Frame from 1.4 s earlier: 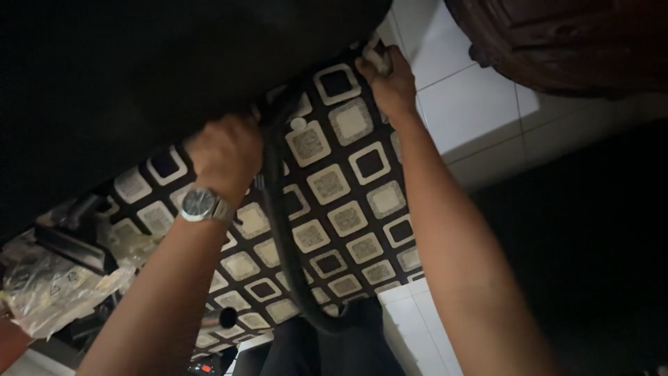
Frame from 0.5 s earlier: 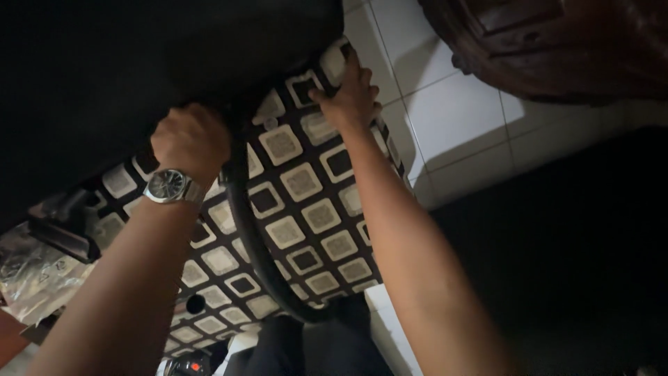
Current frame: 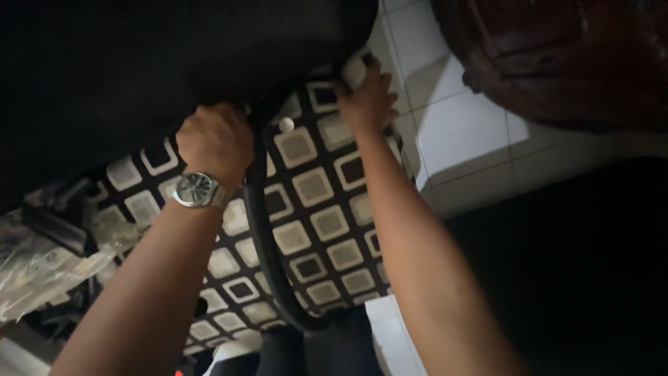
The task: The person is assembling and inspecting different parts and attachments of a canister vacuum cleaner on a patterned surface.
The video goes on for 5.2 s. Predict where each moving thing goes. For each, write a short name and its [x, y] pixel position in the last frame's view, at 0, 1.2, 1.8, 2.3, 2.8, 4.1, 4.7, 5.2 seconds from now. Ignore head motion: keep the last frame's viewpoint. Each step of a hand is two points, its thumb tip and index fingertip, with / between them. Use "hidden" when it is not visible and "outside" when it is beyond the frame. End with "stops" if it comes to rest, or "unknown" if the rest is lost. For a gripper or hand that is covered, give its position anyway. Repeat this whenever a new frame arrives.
black vacuum hose with handle and crevice nozzle: [257, 136] [243, 149] [227, 146] [236, 149] [242, 167] [237, 150] [229, 146] [230, 145]
left hand: [241, 113]/[226, 127] [228, 119]/[213, 137] [206, 118]/[187, 128] [219, 125]/[211, 141] [221, 126]/[216, 138] [216, 126]/[217, 141] [211, 119]/[217, 134] [213, 124]/[215, 146]
right hand: [334, 86]/[378, 57] [346, 80]/[386, 53] [345, 76]/[382, 49] [294, 105]/[294, 86] [284, 96]/[296, 78] [279, 104]/[287, 80] [295, 100]/[292, 73] [309, 107]/[307, 86]

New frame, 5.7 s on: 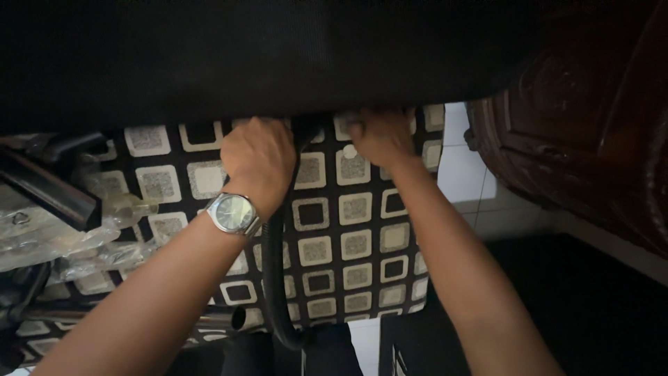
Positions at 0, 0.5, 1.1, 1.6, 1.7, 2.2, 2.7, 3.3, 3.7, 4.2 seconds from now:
black vacuum hose with handle and crevice nozzle: [293, 159] [292, 155] [269, 174] [267, 174] [268, 173] [270, 172] [307, 162] [259, 181] stops
left hand: [285, 131]/[270, 156] [281, 126]/[267, 155] [256, 151]/[239, 172] [250, 141]/[237, 176] [251, 141]/[238, 176] [254, 148]/[243, 173] [298, 136]/[282, 159] [239, 153]/[224, 184] stops
right hand: [355, 125]/[358, 114] [352, 119]/[354, 98] [366, 130]/[376, 110] [368, 125]/[377, 99] [365, 129]/[375, 111] [365, 135]/[373, 134] [374, 130]/[378, 122] [395, 119]/[390, 108] [395, 125]/[386, 114] [453, 140]/[461, 114]

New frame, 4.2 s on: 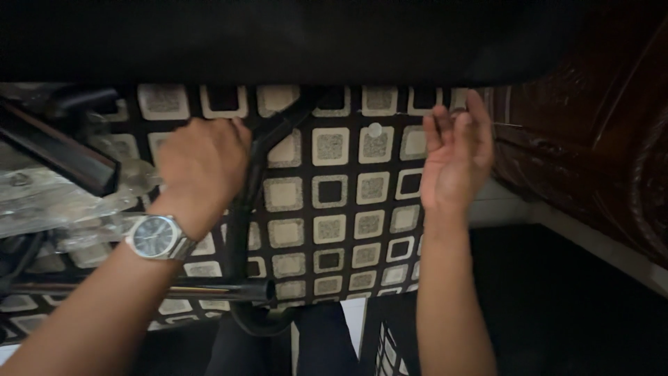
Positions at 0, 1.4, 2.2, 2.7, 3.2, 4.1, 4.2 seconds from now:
black vacuum hose with handle and crevice nozzle: [258, 151] [268, 163] [268, 164] [306, 195] [317, 195] [384, 188] [397, 188]
left hand: [239, 119]/[223, 152] [252, 138]/[247, 159] [251, 137]/[241, 159] [290, 180]/[288, 174] [316, 171]/[311, 163] [319, 149]/[303, 100] [314, 149]/[303, 105]
right hand: [465, 119]/[472, 95] [386, 134]/[395, 118] [399, 106]/[398, 105] [117, 277]/[90, 232] [309, 248]/[323, 204] [386, 207]/[400, 204] [397, 208]/[410, 206]

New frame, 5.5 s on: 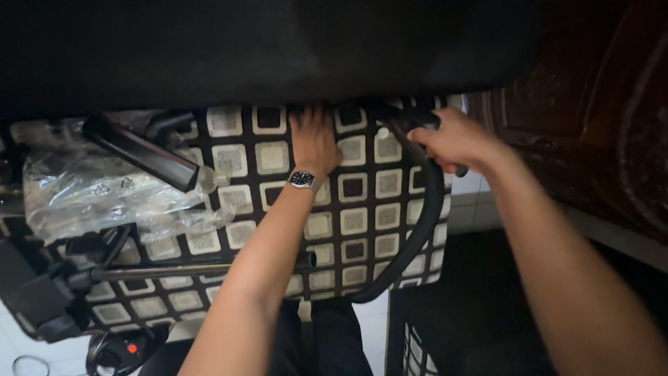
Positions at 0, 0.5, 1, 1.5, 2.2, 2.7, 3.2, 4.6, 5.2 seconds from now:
black vacuum hose with handle and crevice nozzle: [412, 125] [404, 130] [380, 125] [382, 130] [281, 131] [285, 129] [287, 133] [266, 141] [274, 137]
right hand: [412, 136]/[416, 143] [414, 145]/[426, 153] [377, 133]/[392, 146] [390, 147]/[399, 145] [222, 124]/[247, 142] [237, 124]/[285, 132] [229, 117]/[246, 140] [217, 117]/[267, 121] [218, 113]/[265, 119]

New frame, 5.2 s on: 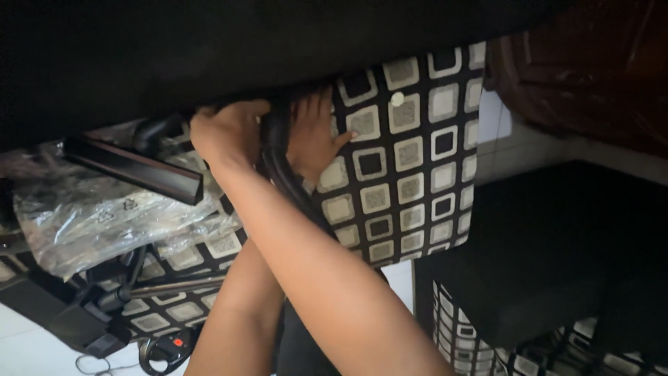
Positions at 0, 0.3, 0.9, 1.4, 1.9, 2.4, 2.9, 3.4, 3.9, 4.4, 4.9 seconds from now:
black vacuum hose with handle and crevice nozzle: [272, 120] [277, 111] [439, 202] [476, 210] [430, 195] [436, 122] [392, 84] [406, 75] [395, 88] [394, 88] [387, 81]
left hand: [352, 132]/[326, 83] [349, 130]/[321, 82] [341, 91]/[357, 74] [415, 140]/[422, 114] [359, 114]/[345, 122] [349, 140]/[332, 82] [342, 129]/[334, 83] [345, 133]/[326, 87] [352, 153]/[324, 88] [337, 151]/[308, 90] [340, 150]/[310, 88]
right hand: [202, 101]/[259, 100] [214, 102]/[263, 107] [504, 258]/[477, 251] [517, 259]/[503, 258] [440, 236]/[451, 217] [453, 137]/[456, 100] [387, 88]/[380, 55] [415, 86]/[410, 47] [403, 100]/[395, 62] [404, 98]/[397, 58] [402, 95]/[393, 57]

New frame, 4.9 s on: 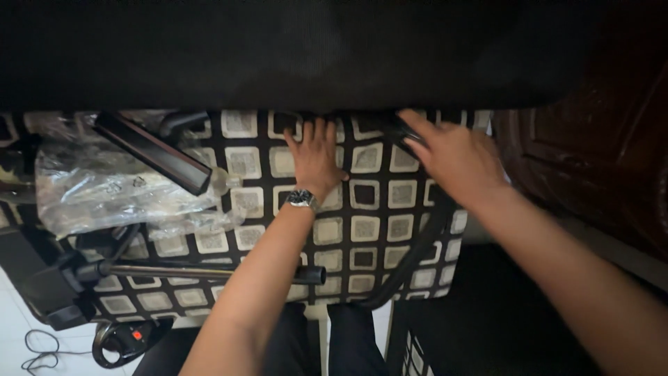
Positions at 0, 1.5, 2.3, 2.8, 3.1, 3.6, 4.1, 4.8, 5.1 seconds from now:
black vacuum hose with handle and crevice nozzle: [399, 129] [418, 130] [424, 137] [426, 147] [405, 170] [399, 169] [401, 169] [405, 182] [418, 165]
left hand: [347, 180]/[332, 121] [342, 134]/[333, 104] [327, 141]/[319, 119] [308, 169]/[318, 134] [312, 175]/[318, 136] [311, 173]/[317, 135] [312, 173]/[317, 134] [313, 174]/[318, 135] [316, 169]/[314, 130]
right hand: [409, 144]/[407, 112] [423, 147]/[422, 115] [433, 152]/[431, 121] [439, 167]/[435, 134] [420, 203]/[408, 169] [412, 203]/[402, 170] [409, 205]/[399, 174] [423, 217]/[414, 184] [432, 196]/[427, 163]

